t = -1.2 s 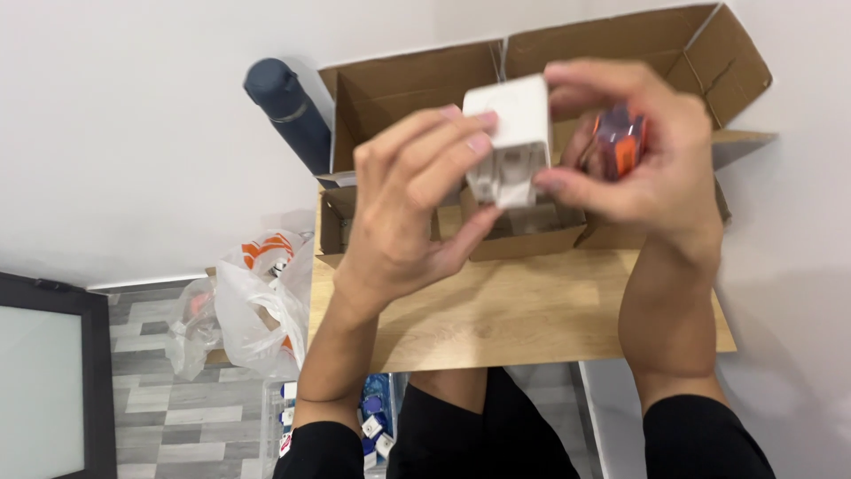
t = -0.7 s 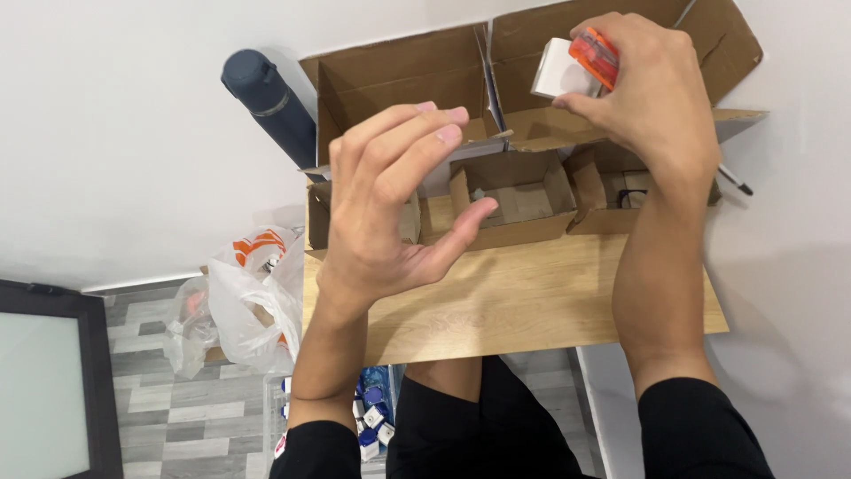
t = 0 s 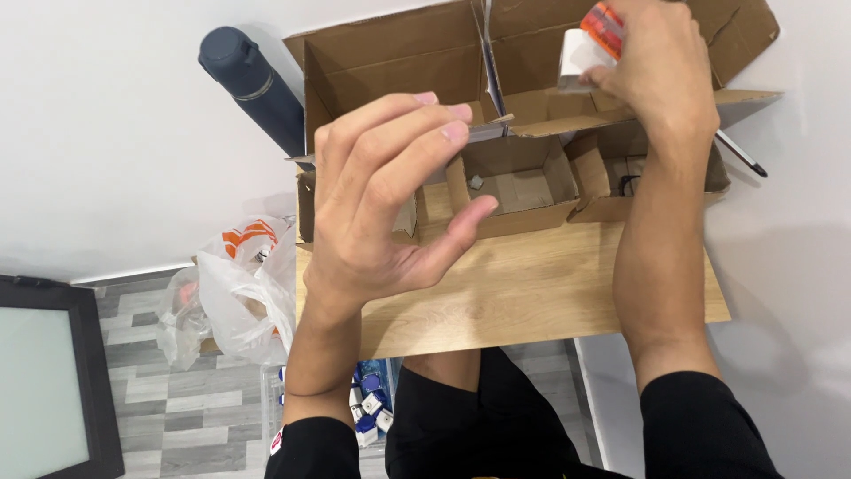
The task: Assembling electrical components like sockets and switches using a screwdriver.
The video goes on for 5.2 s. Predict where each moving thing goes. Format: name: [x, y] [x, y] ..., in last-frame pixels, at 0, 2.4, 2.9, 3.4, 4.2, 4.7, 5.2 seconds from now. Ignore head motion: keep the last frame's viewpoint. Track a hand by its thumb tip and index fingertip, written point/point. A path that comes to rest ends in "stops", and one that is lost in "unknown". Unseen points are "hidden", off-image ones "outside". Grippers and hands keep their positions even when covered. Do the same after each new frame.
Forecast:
orange-handled screwdriver: [610, 35] hidden hidden [452, 301] [539, 257] [553, 256] [552, 254]
white socket with blue lid: hidden hidden hidden [314, 388] [340, 320] [419, 294] [415, 297]
left hand: [493, 186]/[454, 138] [375, 430]/[358, 427] [371, 433]/[360, 422] [315, 385]/[305, 388] [369, 345]/[321, 294] [443, 313]/[408, 277] [449, 319]/[414, 280]

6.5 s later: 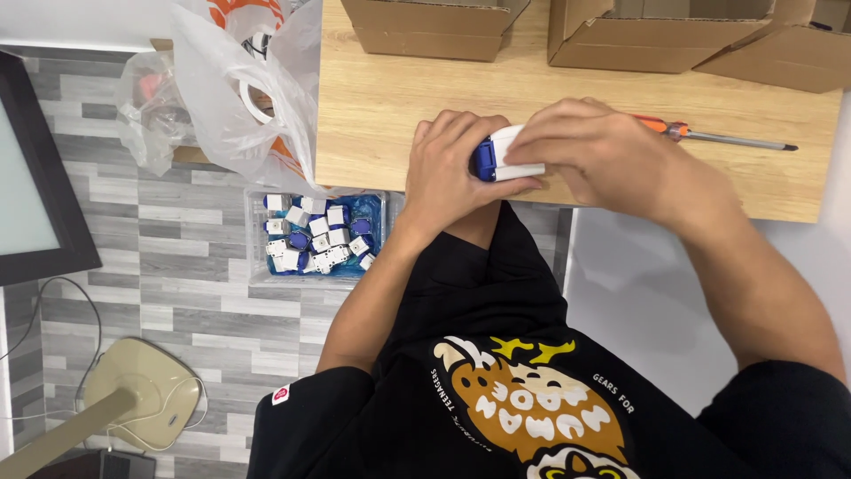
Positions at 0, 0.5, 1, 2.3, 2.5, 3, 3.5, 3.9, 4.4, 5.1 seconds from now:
orange-handled screwdriver: [683, 132] [683, 132] [683, 132] [683, 132] [683, 132] [683, 132] [683, 132] [706, 142] [662, 185] [615, 230]
white socket with blue lid: [508, 154] [506, 155] [508, 155] [508, 157] [507, 156] [505, 149] [507, 151] [516, 137] [500, 104] [501, 119]
small round whitish cap: hidden hidden [532, 145] hidden hidden [607, 51] [616, 15] outside outside hidden
left hand: [539, 189]/[505, 129] [538, 186]/[507, 129] [539, 186]/[507, 131] [538, 188]/[504, 132] [538, 187]/[503, 132] [533, 185]/[500, 130] [505, 186]/[511, 110] [520, 175]/[537, 118] [539, 151]/[523, 69] [534, 148]/[521, 95]
right hand: [549, 147]/[515, 155] [516, 154]/[532, 147] [519, 161]/[527, 135] [530, 157]/[519, 142] [554, 153]/[515, 146] [607, 82]/[602, 70] outside [612, 138]/[633, 97] unknown

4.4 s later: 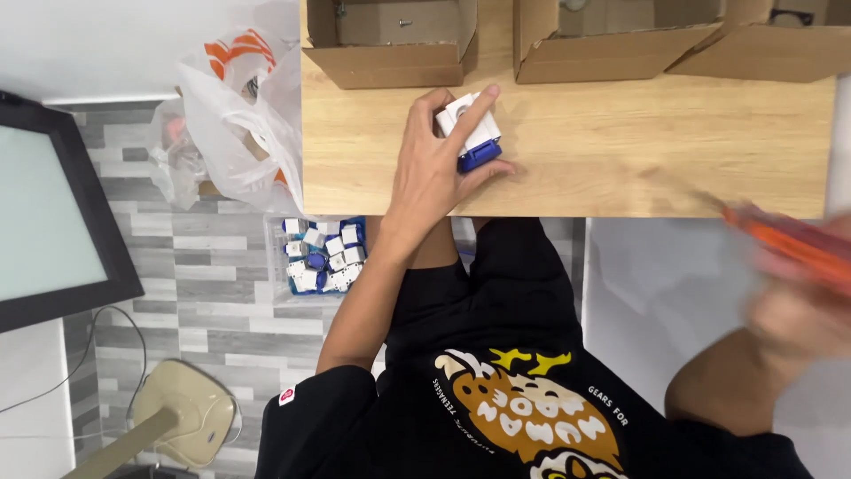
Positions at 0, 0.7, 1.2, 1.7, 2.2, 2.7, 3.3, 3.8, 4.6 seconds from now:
orange-handled screwdriver: [638, 200] [600, 243] [580, 251] [580, 248] [582, 248] [585, 245] [582, 241] [570, 244] [575, 229]
left hand: [515, 172]/[485, 98] [507, 170]/[488, 122] [507, 168]/[489, 120] [506, 165]/[491, 119] [508, 165]/[491, 120] [510, 165]/[491, 120] [510, 165]/[490, 120] [510, 170]/[488, 122] [504, 157]/[485, 116]

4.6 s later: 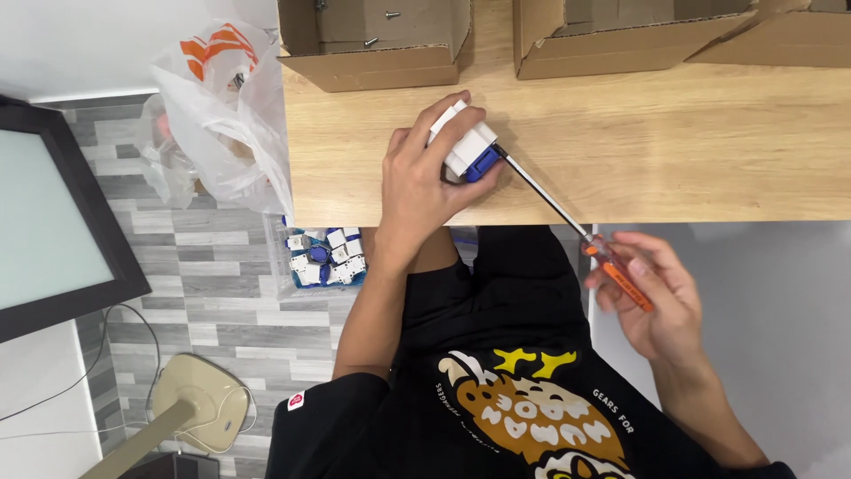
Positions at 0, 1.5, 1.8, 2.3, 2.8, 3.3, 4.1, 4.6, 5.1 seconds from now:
orange-handled screwdriver: [582, 234] [599, 229] [589, 229] [593, 228] [593, 227] [590, 228] [602, 225] stops
right hand: [632, 269]/[618, 240] [624, 276]/[637, 257] [641, 260]/[618, 246] [611, 270]/[624, 260] [633, 264]/[628, 242] [623, 272]/[634, 240] [629, 260]/[644, 258] [644, 255]/[648, 240] [679, 250]/[644, 231]

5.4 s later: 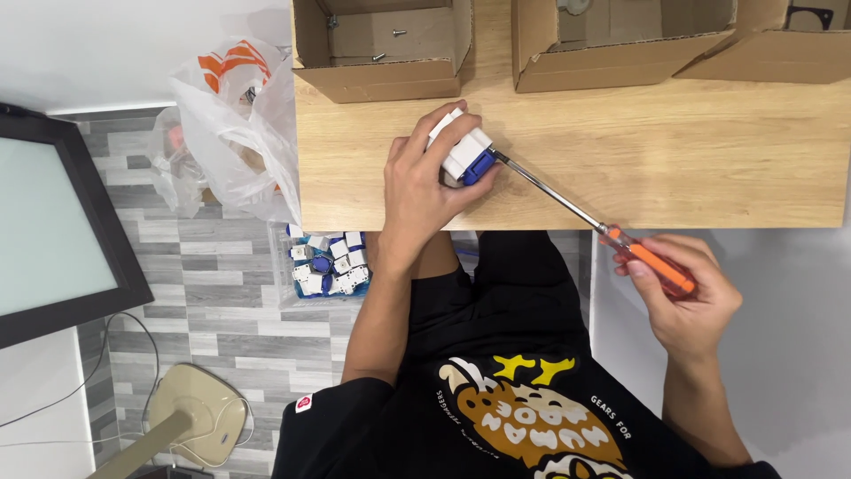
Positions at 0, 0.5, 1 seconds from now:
right hand: [636, 260]/[645, 245] [651, 265]/[625, 243] [642, 281]/[651, 258]

